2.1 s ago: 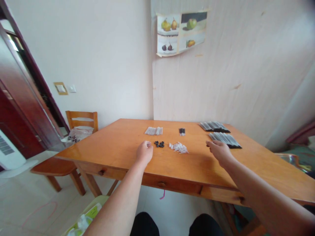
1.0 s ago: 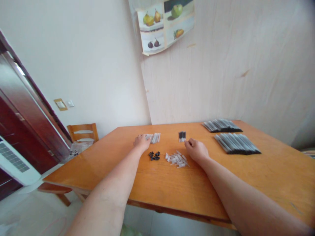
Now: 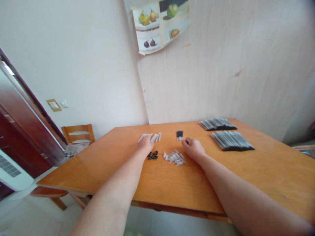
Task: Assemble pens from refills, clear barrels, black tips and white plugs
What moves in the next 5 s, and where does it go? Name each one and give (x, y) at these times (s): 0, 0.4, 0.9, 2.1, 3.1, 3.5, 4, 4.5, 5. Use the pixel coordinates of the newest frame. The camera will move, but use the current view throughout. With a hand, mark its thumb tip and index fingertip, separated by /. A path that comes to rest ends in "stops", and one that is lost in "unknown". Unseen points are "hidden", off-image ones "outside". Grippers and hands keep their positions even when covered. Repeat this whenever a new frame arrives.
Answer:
clear pen barrel: hidden (154, 137) hidden (146, 129) (158, 130) (161, 131) (162, 130) (156, 130) (155, 133)
bunch of black refills: (180, 135) (180, 135) (180, 135) (180, 135) (178, 134) (178, 134) (182, 141) stops
right hand: (183, 141)/(185, 146) (183, 141)/(185, 146) (183, 141)/(184, 146) (184, 143)/(183, 145) (177, 139)/(178, 138) (176, 139)/(179, 140) (184, 148)/(186, 149) (192, 141)/(192, 144) (188, 148)/(189, 150)

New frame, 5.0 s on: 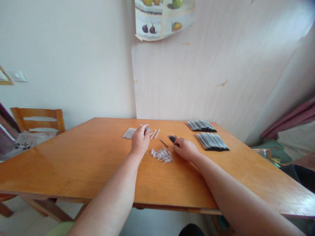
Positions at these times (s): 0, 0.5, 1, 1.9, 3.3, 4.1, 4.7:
clear pen barrel: (145, 128) (145, 129) (145, 130) (144, 132) (154, 139) (144, 127) (135, 124)
black ink refill: (165, 144) (165, 145) (166, 144) (168, 133) (166, 138) hidden hidden
left hand: (148, 131)/(150, 126) (148, 132)/(150, 126) (148, 131)/(150, 127) (147, 135)/(150, 132) (156, 141)/(160, 138) (146, 131)/(146, 128) (136, 128)/(136, 126)
right hand: (175, 146)/(176, 148) (172, 148)/(174, 149) (172, 149)/(175, 151) (179, 136)/(180, 138) (179, 134)/(181, 137) (167, 145)/(169, 147) (151, 149)/(148, 149)

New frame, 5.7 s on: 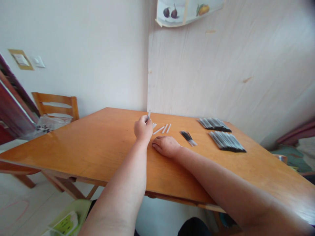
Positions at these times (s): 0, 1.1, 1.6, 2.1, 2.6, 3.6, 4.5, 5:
clear pen barrel: (148, 117) hidden (158, 120) (165, 122) (170, 126) (173, 127) (173, 129) (173, 129)
black pen tip: hidden hidden (183, 119) (186, 122) (185, 121) (184, 126) (182, 128) (182, 128)
right hand: (154, 146)/(155, 146) (162, 145)/(161, 146) (182, 119)/(181, 121) (188, 124)/(188, 123) (187, 124)/(186, 123) (185, 126)/(186, 127) (183, 128)/(182, 128) (184, 128)/(182, 128)

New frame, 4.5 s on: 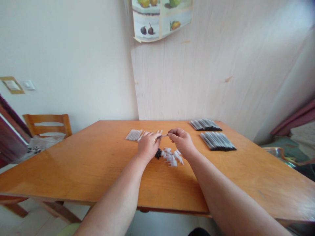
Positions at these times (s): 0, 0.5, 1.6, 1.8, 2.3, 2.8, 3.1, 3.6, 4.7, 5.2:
clear pen barrel: (161, 136) (161, 137) (158, 134) (159, 132) (156, 136) (156, 137) (154, 138) stops
black pen tip: (168, 134) (169, 134) (156, 122) (155, 122) (150, 127) (151, 128) (148, 130) stops
left hand: (161, 139)/(162, 137) (161, 139)/(163, 137) (161, 133)/(162, 133) (161, 133)/(161, 132) (155, 130)/(152, 125) (153, 129)/(152, 127) (147, 127)/(147, 128) stops
right hand: (169, 134)/(169, 134) (170, 135)/(169, 135) (165, 135)/(165, 138) (159, 142)/(160, 144) (160, 144)/(161, 149) (159, 146)/(161, 150) (159, 147)/(161, 150) (159, 145)/(161, 150) (158, 144)/(159, 150) (158, 144)/(158, 149)

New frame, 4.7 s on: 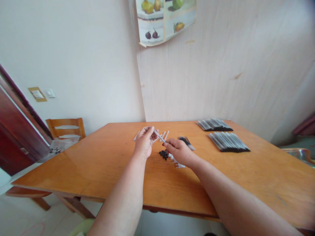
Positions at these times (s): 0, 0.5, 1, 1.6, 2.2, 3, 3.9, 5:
clear pen barrel: (160, 138) (160, 138) (161, 138) (161, 136) (161, 136) (161, 136) (162, 134) (156, 133)
black pen tip: (154, 130) (153, 130) (154, 130) (153, 129) (152, 129) (152, 130) (153, 128) (147, 127)
left hand: (154, 128)/(153, 130) (153, 128)/(153, 129) (154, 128)/(153, 130) (152, 130)/(153, 128) (152, 129)/(154, 129) (152, 129)/(152, 128) (154, 128)/(155, 128) (160, 131)/(160, 132)
right hand: (165, 145)/(167, 151) (165, 145)/(165, 150) (165, 145)/(166, 149) (167, 141)/(168, 147) (167, 141)/(166, 147) (166, 141)/(167, 145) (170, 138)/(171, 144) (180, 150)/(179, 151)

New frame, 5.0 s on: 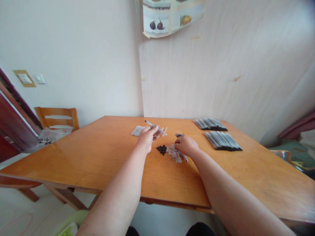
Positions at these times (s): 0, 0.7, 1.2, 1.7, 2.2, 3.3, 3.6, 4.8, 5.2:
clear pen barrel: (155, 128) (155, 128) (156, 128) (158, 129) (159, 130) (159, 127) (160, 125) (176, 125) (215, 125)
black pen tip: (146, 121) (144, 121) (145, 121) (148, 121) (149, 122) (149, 119) (155, 116) hidden hidden
translucent white plug: hidden (169, 135) (169, 136) (168, 136) (168, 136) (168, 134) (164, 134) (168, 121) (206, 125)
left hand: (159, 127)/(158, 128) (158, 126)/(158, 128) (159, 126)/(158, 128) (161, 127)/(161, 130) (163, 128)/(163, 131) (164, 128)/(164, 129) (165, 129)/(165, 128) (157, 132)/(155, 125) (155, 132)/(154, 126)
right hand: (177, 146)/(176, 147) (172, 139)/(173, 140) (170, 139)/(172, 141) (170, 138)/(170, 140) (171, 138)/(171, 140) (169, 137)/(169, 138) (173, 132)/(172, 134) (184, 130)/(183, 133) (221, 126)/(220, 129)

